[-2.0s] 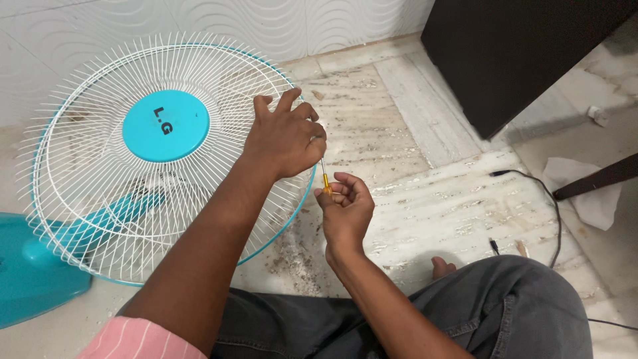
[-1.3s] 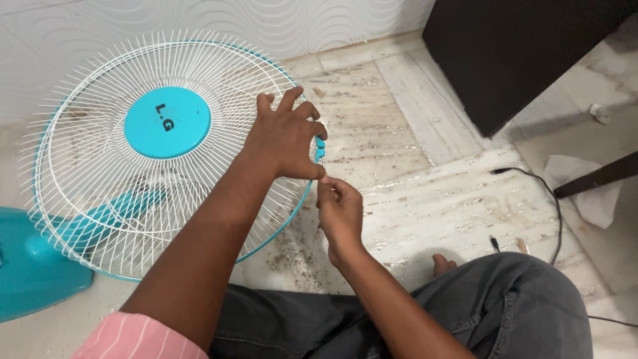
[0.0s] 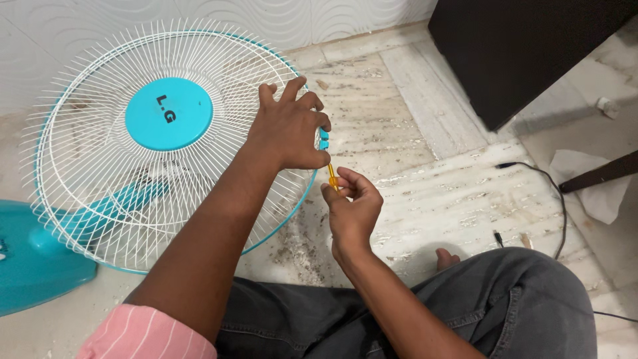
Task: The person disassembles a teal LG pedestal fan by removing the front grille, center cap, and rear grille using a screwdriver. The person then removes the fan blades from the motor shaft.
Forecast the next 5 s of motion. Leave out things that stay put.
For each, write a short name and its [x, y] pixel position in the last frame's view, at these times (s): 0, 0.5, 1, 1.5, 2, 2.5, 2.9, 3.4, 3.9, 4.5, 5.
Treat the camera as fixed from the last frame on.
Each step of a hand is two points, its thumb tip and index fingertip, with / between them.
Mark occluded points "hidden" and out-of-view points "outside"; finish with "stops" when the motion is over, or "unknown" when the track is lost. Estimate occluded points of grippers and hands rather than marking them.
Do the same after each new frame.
left hand: [317, 161]/[321, 136] [318, 164]/[322, 135] [319, 163]/[322, 135] [317, 165]/[321, 134] [317, 164]/[321, 135] [317, 164]/[321, 136] [318, 166]/[321, 139] [316, 162]/[321, 136] [319, 154]/[323, 134] [319, 139]/[322, 138] [319, 138]/[320, 137]
right hand: [322, 187]/[335, 171] [324, 175]/[330, 178] [327, 183]/[331, 170] [319, 185]/[328, 177] [332, 184]/[322, 177] [324, 190]/[334, 176] [334, 180]/[325, 182] [320, 189]/[326, 175] [324, 182]/[325, 181] [315, 190]/[322, 180] [315, 190]/[321, 181]

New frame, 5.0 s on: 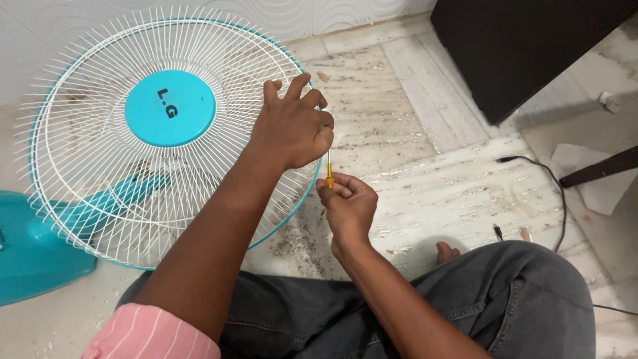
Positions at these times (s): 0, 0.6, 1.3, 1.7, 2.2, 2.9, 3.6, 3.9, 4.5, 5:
yellow screwdriver: [330, 174] [332, 173] [333, 173] [330, 175] [333, 177] [330, 171] [335, 169] [325, 124] [314, 134] [307, 125]
white front grille with teal cap: [170, 109] [170, 108] [168, 106] [168, 108] [167, 107] [160, 114] [151, 120] [155, 121] [139, 117] [142, 116]
teal plastic rim ring: [178, 145] [180, 144] [178, 143] [177, 145] [175, 144] [172, 147] [160, 154] [164, 155] [155, 158] [152, 158]
teal fan body with blades and rear grille: [141, 187] [141, 187] [141, 187] [141, 187] [141, 187] [141, 184] [108, 194] [107, 194] [88, 204] [77, 205]
left hand: [323, 131]/[323, 130] [322, 131]/[324, 130] [322, 130]/[323, 130] [323, 131]/[325, 129] [322, 135]/[325, 133] [108, 107]/[78, 87] [32, 181]/[27, 193] [31, 188]/[23, 194] [29, 189]/outside [7, 188]/outside
right hand: [318, 184]/[324, 175] [323, 183]/[333, 174] [319, 184]/[334, 173] [315, 183]/[335, 175] [313, 188]/[331, 177] [299, 167]/[318, 177] [307, 131]/[311, 145] [288, 126]/[311, 136] [268, 140]/[307, 117] [258, 140]/[291, 119]

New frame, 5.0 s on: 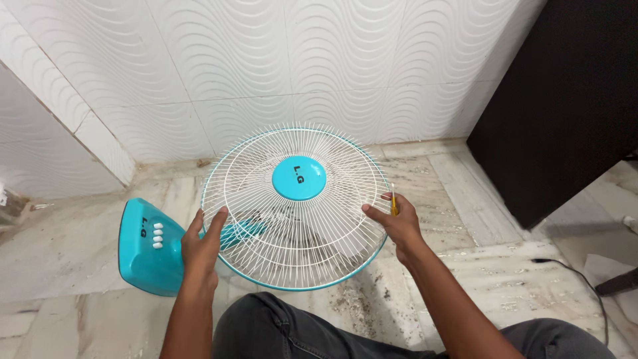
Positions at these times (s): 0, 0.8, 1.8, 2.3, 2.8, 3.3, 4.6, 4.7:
yellow screwdriver: [394, 202] [412, 200] [470, 236] [466, 236] [432, 257] [456, 240] [502, 259] [497, 259]
white front grille with teal cap: [299, 183] [305, 176] [367, 194] [383, 210] [394, 205] [420, 195] [396, 223] [388, 222]
teal plastic rim ring: [297, 208] [302, 201] [354, 219] [366, 225] [379, 218] [409, 202] [419, 234] [410, 236]
left hand: [226, 211]/[203, 212] [231, 207]/[210, 194] [275, 207]/[272, 192] [317, 204]/[309, 187] [363, 188]/[346, 171] [418, 169]/[405, 144] [440, 281]/[460, 269] [429, 292]/[442, 282]
right hand: [364, 207]/[380, 198] [376, 204]/[394, 195] [445, 228]/[449, 237] [439, 229]/[448, 227] [391, 272]/[419, 227] [414, 247]/[454, 205] [477, 263]/[498, 266] [477, 265]/[495, 270]

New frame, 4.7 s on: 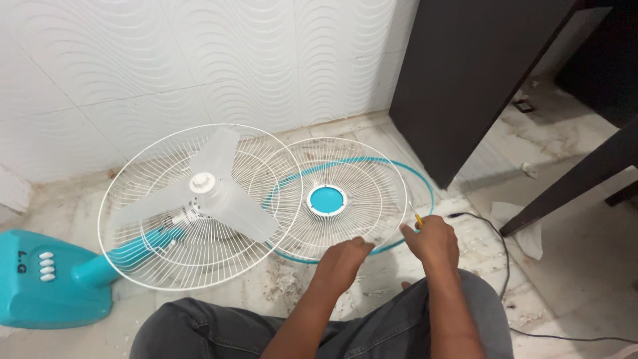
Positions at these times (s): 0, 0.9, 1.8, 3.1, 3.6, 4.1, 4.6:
yellow screwdriver: [418, 218] [304, 209] [257, 214] [186, 213] [190, 211] [267, 201] hidden
teal fan body with blades and rear grille: [173, 229] [177, 220] [122, 241] [41, 285] [39, 284] [68, 256] [68, 256]
left hand: [359, 257]/[370, 246] [83, 213]/[67, 208] outside outside [20, 282]/outside [187, 205]/[161, 195] [277, 210]/[265, 199]
right hand: [401, 226]/[417, 229] [279, 214]/[311, 198] [230, 229]/[253, 198] [153, 225]/[174, 224] [167, 225]/[179, 219] [259, 192]/[252, 205] [338, 194]/[338, 211]

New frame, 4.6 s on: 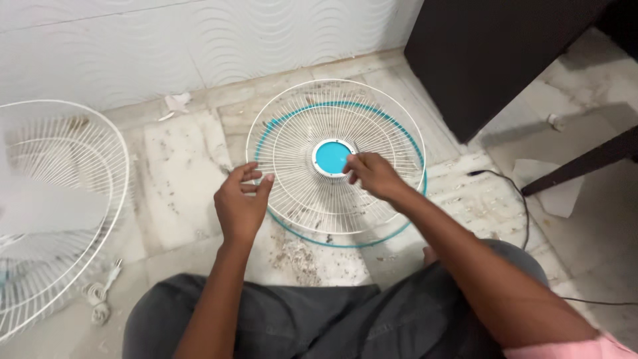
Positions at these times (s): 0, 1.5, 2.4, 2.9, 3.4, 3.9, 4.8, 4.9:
yellow screwdriver: hidden [467, 120] [462, 123] [426, 139] [436, 134] [420, 155] [330, 186] [323, 191]
white front grille with teal cap: [334, 158] [352, 98] [347, 122] [321, 156] [328, 144] [324, 174] [312, 199] [312, 198]
teal plastic rim ring: [341, 175] [343, 172] [248, 143] [233, 152] [230, 157] [191, 167] stops
left hand: [272, 175]/[256, 162] [284, 201]/[250, 184] [206, 191]/[190, 181] [207, 164]/[231, 174] [274, 212]/[268, 205] [220, 191]/[217, 182] [296, 222]/[293, 173] [298, 223]/[293, 175]
right hand: [349, 153]/[348, 173] [449, 115]/[449, 116] [445, 120]/[446, 122] [411, 132]/[412, 135] [420, 129]/[421, 132] [402, 153]/[406, 151] [336, 194]/[330, 176] [326, 199]/[324, 189]

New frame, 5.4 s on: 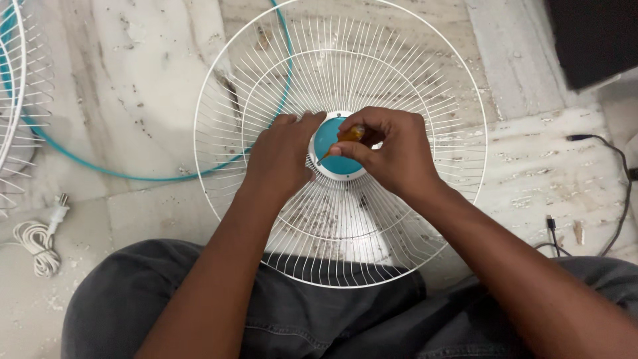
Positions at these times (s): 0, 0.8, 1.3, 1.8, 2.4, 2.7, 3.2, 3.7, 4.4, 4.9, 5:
yellow screwdriver: [345, 140] [345, 142] [341, 146] [338, 147] [327, 157] [320, 159] [328, 158] [321, 176] [320, 169] [334, 159] [336, 155]
left hand: [315, 178]/[323, 116] [311, 165]/[325, 121] [312, 166]/[326, 121] [313, 167]/[325, 122] [313, 160]/[325, 123] [318, 159]/[325, 128] [328, 168]/[335, 134] [331, 176]/[327, 164] [320, 170]/[321, 127] [336, 165]/[347, 132] [338, 164]/[347, 136]
right hand: [334, 149]/[341, 133] [327, 157]/[342, 142] [322, 163]/[338, 148] [321, 163]/[334, 151] [327, 163]/[318, 154] [340, 172]/[313, 158] [331, 163]/[329, 148] [319, 177]/[323, 162] [329, 174]/[317, 161] [340, 163]/[330, 142] [339, 165]/[338, 143]

